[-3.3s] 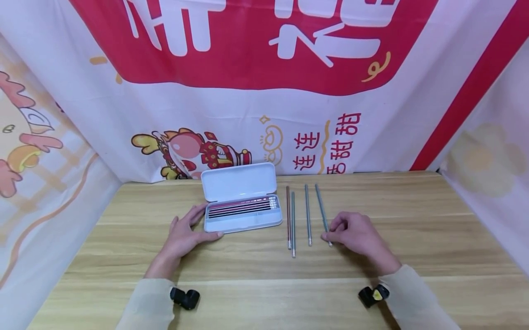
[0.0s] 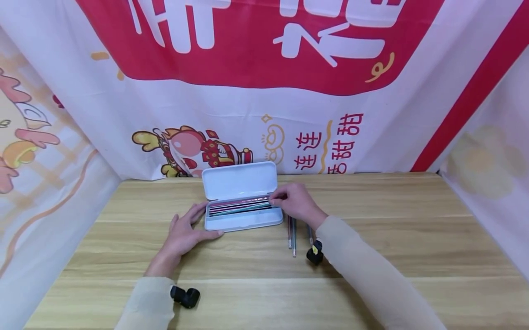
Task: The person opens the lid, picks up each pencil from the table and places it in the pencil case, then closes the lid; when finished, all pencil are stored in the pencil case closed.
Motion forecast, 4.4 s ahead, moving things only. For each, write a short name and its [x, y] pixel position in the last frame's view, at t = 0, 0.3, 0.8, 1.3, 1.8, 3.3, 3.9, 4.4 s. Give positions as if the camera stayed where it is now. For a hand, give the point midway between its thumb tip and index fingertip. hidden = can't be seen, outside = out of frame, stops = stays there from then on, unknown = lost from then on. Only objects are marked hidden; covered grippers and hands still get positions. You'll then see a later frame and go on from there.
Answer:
green pencil: [310, 233] [310, 233] [310, 233] [310, 233] [310, 233] [322, 215] stops
right hand: [266, 201] [260, 204] [259, 206] [275, 200] [310, 214] [309, 236] [314, 234] [319, 232]

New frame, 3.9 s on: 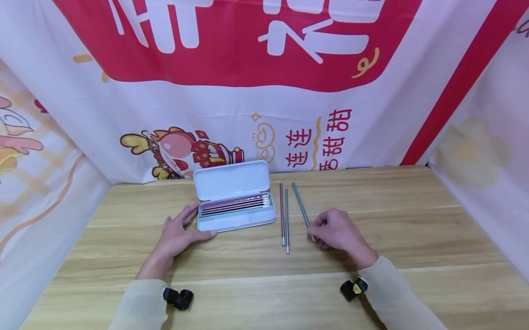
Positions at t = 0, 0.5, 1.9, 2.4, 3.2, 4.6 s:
green pencil: [303, 212] [305, 209] [258, 194] [234, 204] [234, 210] hidden
right hand: [306, 231] [311, 229] [285, 194] [260, 195] [256, 201] [288, 227]

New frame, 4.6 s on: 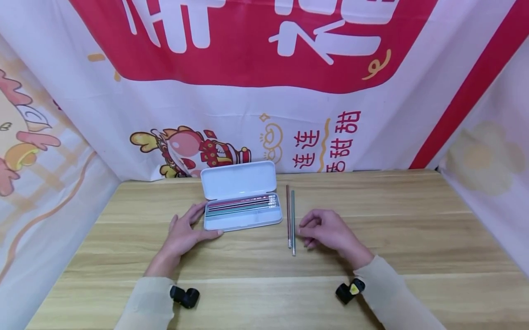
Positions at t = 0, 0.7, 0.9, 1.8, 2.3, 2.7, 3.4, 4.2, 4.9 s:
green pencil: [293, 223] [299, 221] [305, 219] [313, 212] [316, 206] [319, 195] [268, 192] [240, 205] [237, 208]
right hand: [294, 228] [297, 233] [305, 233] [316, 227] [318, 221] [324, 209] [291, 196] [256, 196] [256, 201]

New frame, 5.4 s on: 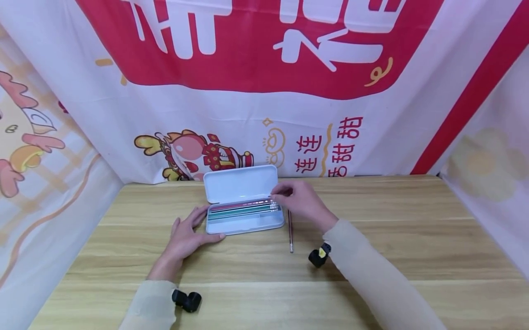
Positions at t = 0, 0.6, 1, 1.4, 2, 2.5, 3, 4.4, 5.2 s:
red pencil: [290, 225] [290, 225] [290, 225] [290, 225] [292, 221] [292, 219] [295, 219] [307, 191] [253, 196]
right hand: [268, 196] [291, 207] [293, 222] [294, 225] [288, 230] [289, 236] [295, 234] [312, 210] [277, 195]

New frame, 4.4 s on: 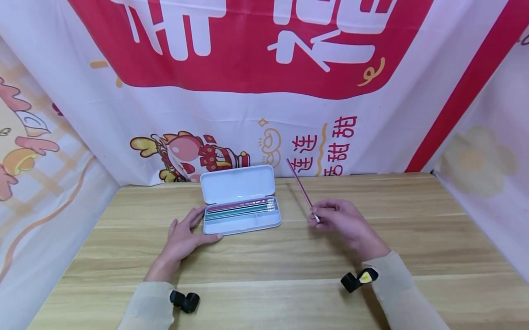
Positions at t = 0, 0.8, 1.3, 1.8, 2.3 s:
red pencil: [303, 190] [249, 196] [237, 205] stops
right hand: [308, 209] [274, 194] [258, 197] [259, 198] [268, 179]

